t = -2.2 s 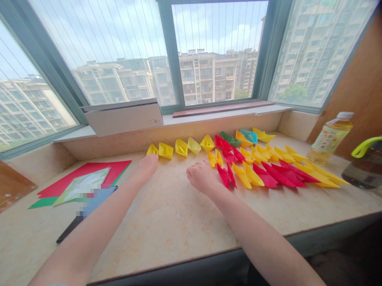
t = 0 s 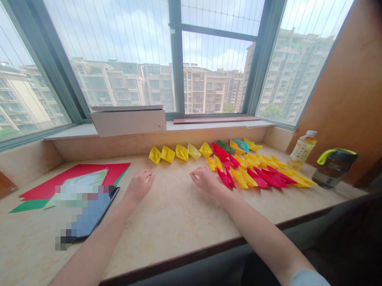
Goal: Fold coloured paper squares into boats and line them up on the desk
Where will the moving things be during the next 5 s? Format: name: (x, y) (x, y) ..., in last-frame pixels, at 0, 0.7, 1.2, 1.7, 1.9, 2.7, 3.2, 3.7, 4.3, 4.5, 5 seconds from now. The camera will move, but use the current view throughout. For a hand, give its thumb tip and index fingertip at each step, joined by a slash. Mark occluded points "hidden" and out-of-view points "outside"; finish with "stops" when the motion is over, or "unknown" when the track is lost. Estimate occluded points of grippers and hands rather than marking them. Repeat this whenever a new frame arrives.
yellow double-hulled paper boat: (214, 164) (214, 164) (214, 164) (214, 164) (214, 164) (214, 164) (207, 158) (183, 167) (181, 174) (184, 177) (186, 171)
left hand: (153, 174)/(155, 177) (159, 178)/(161, 181) (163, 179)/(164, 182) (184, 190)/(184, 194) (183, 192)/(182, 199) (183, 189)/(176, 200) (180, 184)/(181, 193) (176, 174)/(179, 180) (182, 177)/(180, 174) (182, 178)/(179, 175) (180, 175)/(174, 170)
right hand: (192, 176)/(192, 179) (191, 175)/(189, 178) (187, 178)/(185, 181) (184, 184)/(183, 194) (182, 186)/(189, 197) (205, 169)/(206, 166) (209, 164)/(208, 166) (195, 164)/(193, 166) (192, 166)/(183, 179) (188, 170)/(186, 177) (196, 161)/(194, 166)

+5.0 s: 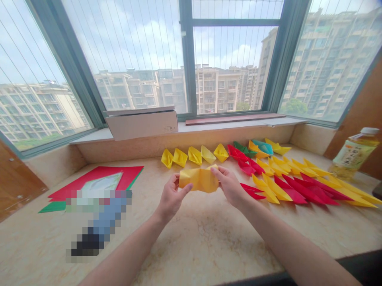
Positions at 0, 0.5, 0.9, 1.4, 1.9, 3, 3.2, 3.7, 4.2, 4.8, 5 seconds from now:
yellow double-hulled paper boat: (199, 179) (196, 178) (194, 180) (195, 189) (197, 206) (197, 206) (197, 206) (195, 216) (201, 214) stops
red double-hulled paper boat: (252, 191) (252, 191) (252, 191) (228, 179) (201, 179) (192, 185) (186, 181) (189, 198) (192, 205) stops
red double-hulled paper boat: (251, 167) (251, 167) (251, 167) (251, 167) (251, 167) (251, 167) (251, 167) (251, 167) (252, 166) (237, 164) (205, 173)
left hand: (192, 183)/(187, 177) (190, 179)/(186, 176) (186, 182)/(180, 173) (191, 198)/(194, 196) (199, 190)/(198, 179) (189, 178)/(189, 175) (182, 174)/(185, 173) (183, 185)/(181, 170) (198, 205)/(202, 200) (192, 191)/(196, 187) (194, 185)/(195, 175)
right hand: (211, 168)/(209, 173) (206, 175)/(206, 167) (206, 179)/(208, 169) (230, 187)/(230, 185) (209, 174)/(206, 164) (212, 171)/(210, 166) (203, 177)/(208, 162) (203, 198)/(200, 173) (233, 172)/(235, 173) (236, 167)/(235, 170) (216, 168)/(214, 161)

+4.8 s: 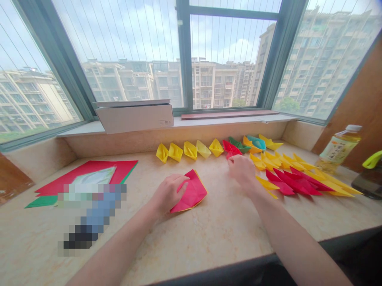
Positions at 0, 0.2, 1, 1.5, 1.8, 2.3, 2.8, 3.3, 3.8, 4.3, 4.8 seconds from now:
red double-hulled paper boat: (232, 158) (199, 167) (190, 171) (190, 169) (188, 175) (187, 188) (184, 194) stops
yellow double-hulled paper boat: (268, 186) (268, 186) (268, 186) (268, 186) (268, 186) (268, 186) (268, 186) (250, 176) (182, 174) (184, 171) (193, 175)
left hand: (187, 184)/(191, 180) (190, 178)/(190, 169) (185, 172)/(187, 171) (179, 169)/(168, 153) (179, 175)/(177, 159) (187, 191)/(191, 180) (190, 193)/(190, 188) (194, 196)/(197, 184) (193, 182)/(192, 175) (188, 174)/(186, 171) (184, 173)/(177, 177)
right hand: (230, 161)/(229, 164) (211, 161)/(209, 155) (207, 165)/(203, 162) (208, 164)/(204, 157) (204, 170)/(198, 161) (195, 187)/(188, 184) (222, 183)/(225, 180) (238, 183)/(241, 187) (194, 170)/(192, 170) (199, 175)/(198, 162) (209, 164)/(215, 150)

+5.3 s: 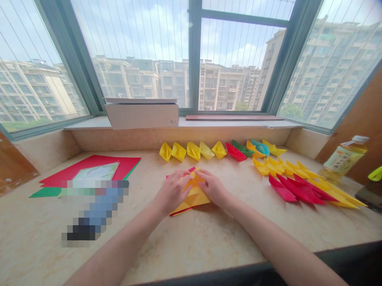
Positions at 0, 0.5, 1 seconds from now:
left hand: (190, 185)/(193, 180) (197, 197)/(200, 187) (193, 183)/(195, 183)
right hand: (201, 184)/(192, 173) (231, 164)/(228, 163) unknown

